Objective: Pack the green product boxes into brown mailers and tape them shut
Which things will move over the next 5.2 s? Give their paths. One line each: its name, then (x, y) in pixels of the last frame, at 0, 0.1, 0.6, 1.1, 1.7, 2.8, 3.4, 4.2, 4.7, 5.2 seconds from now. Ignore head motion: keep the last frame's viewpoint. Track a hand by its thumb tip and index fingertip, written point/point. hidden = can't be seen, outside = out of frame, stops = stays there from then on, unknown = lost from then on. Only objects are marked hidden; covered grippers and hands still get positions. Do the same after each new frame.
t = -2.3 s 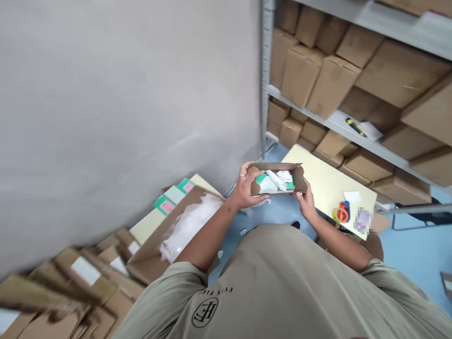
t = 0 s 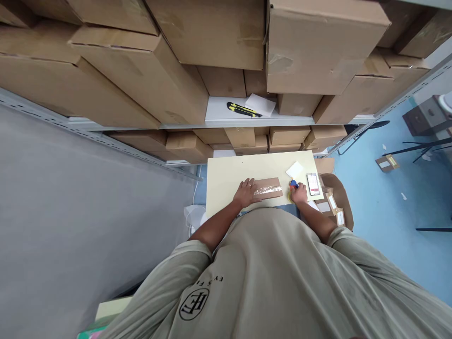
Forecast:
small brown cardboard mailer box: (266, 188) (267, 189) (267, 188) (261, 195) stops
blue and orange tape dispenser: (295, 186) (294, 188) (294, 182) (271, 181) stops
left hand: (261, 200)/(257, 189) (261, 200)/(258, 190) (259, 201)/(257, 190) (258, 201)/(258, 190) (265, 188)/(258, 187) (259, 186)/(259, 179) (260, 185)/(258, 183) (261, 183)/(254, 181) (259, 179)/(252, 180) (259, 186)/(253, 181)
right hand: (292, 186)/(295, 184) (294, 188)/(297, 186) (298, 189)/(301, 184) (278, 187)/(274, 175) stops

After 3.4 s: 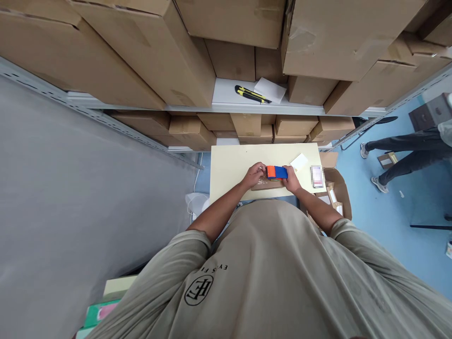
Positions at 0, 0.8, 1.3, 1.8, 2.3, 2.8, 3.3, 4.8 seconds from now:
left hand: (265, 174)/(263, 172) (266, 172)/(259, 170) (264, 168)/(257, 169) (264, 175)/(258, 169) (262, 166)/(256, 163) (268, 169)/(262, 167) (266, 175)/(261, 169) (243, 176)/(233, 174)
right hand: (283, 179)/(281, 167) (283, 180)/(280, 168) (284, 181)/(281, 168) (283, 180)/(280, 169) (283, 180)/(280, 168) (283, 180)/(280, 168) (283, 181)/(280, 168) (294, 179)/(288, 168)

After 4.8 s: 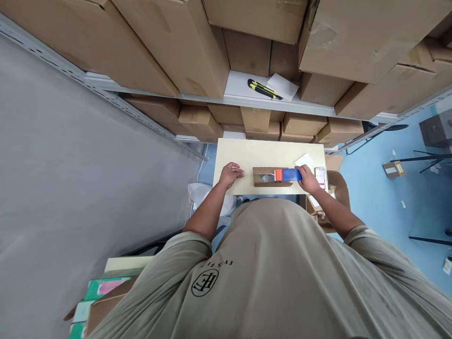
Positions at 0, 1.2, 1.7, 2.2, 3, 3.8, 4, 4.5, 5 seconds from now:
blue and orange tape dispenser: (287, 174) (283, 180) (279, 178) (280, 174) (279, 170) (284, 164) (293, 164) (293, 171) (289, 163)
left hand: (248, 170)/(238, 167) (236, 170)/(229, 168) stops
right hand: (297, 178)/(292, 167) (286, 184)/(289, 175) (285, 182)/(284, 174) (286, 180)/(287, 173) (284, 174)/(287, 168) (291, 171)/(293, 163) (297, 172)/(302, 165) (299, 179)/(303, 170) (298, 171)/(301, 160)

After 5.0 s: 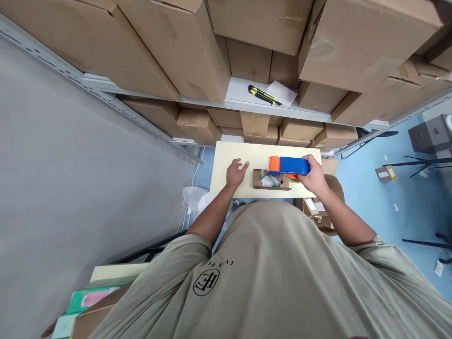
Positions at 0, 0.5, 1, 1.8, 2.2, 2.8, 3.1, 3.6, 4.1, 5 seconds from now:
blue and orange tape dispenser: (288, 167) (293, 161) (279, 167) (280, 173) (277, 174) stops
left hand: (249, 164)/(244, 161) (263, 190)/(265, 179) (263, 178)/(262, 174) (257, 171)/(257, 165) (248, 177)/(250, 179) (251, 183)/(252, 182) (250, 180)/(249, 183) (243, 174)/(244, 181) (254, 179)/(251, 182) (262, 185)/(257, 182)
right hand: (297, 175)/(300, 164) (302, 172)/(307, 160) (282, 173)/(286, 166) (283, 181)/(286, 173) (281, 180)/(284, 173) stops

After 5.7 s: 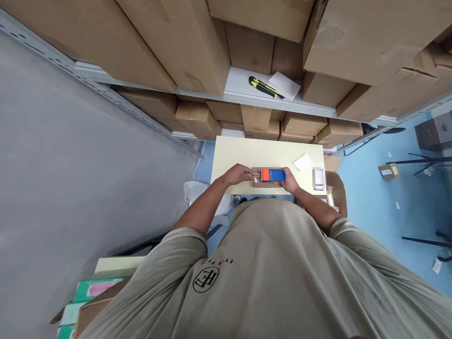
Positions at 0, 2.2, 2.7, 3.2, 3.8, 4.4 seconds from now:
small brown cardboard mailer box: (268, 178) hidden (274, 178) (278, 177) (279, 177) (273, 177)
right hand: (281, 182)/(279, 173) (282, 183)/(281, 174) (279, 183)/(278, 173) (313, 188)/(316, 183) (309, 181)/(312, 177) (282, 184)/(279, 173)

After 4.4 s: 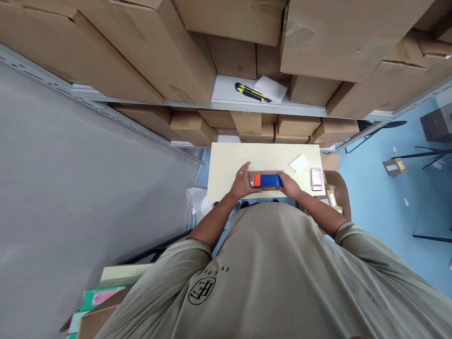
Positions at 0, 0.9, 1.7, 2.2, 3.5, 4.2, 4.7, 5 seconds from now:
blue and orange tape dispenser: (268, 181) (278, 176) (302, 173) (293, 177) (289, 175) (291, 177) (295, 175) (296, 178)
left hand: (262, 191)/(253, 164) (256, 191)/(258, 169) (243, 187)/(251, 169) (254, 190)/(260, 167) (268, 188)/(276, 169) (270, 188)/(278, 173) (269, 189)/(276, 170) (268, 190)/(273, 169)
right hand: (277, 187)/(273, 176) (289, 180)/(284, 170) (312, 175)/(305, 166) (302, 178)/(293, 170) (281, 179)/(279, 176) (289, 182)/(286, 180) (297, 177)/(297, 171) (299, 177)/(300, 174)

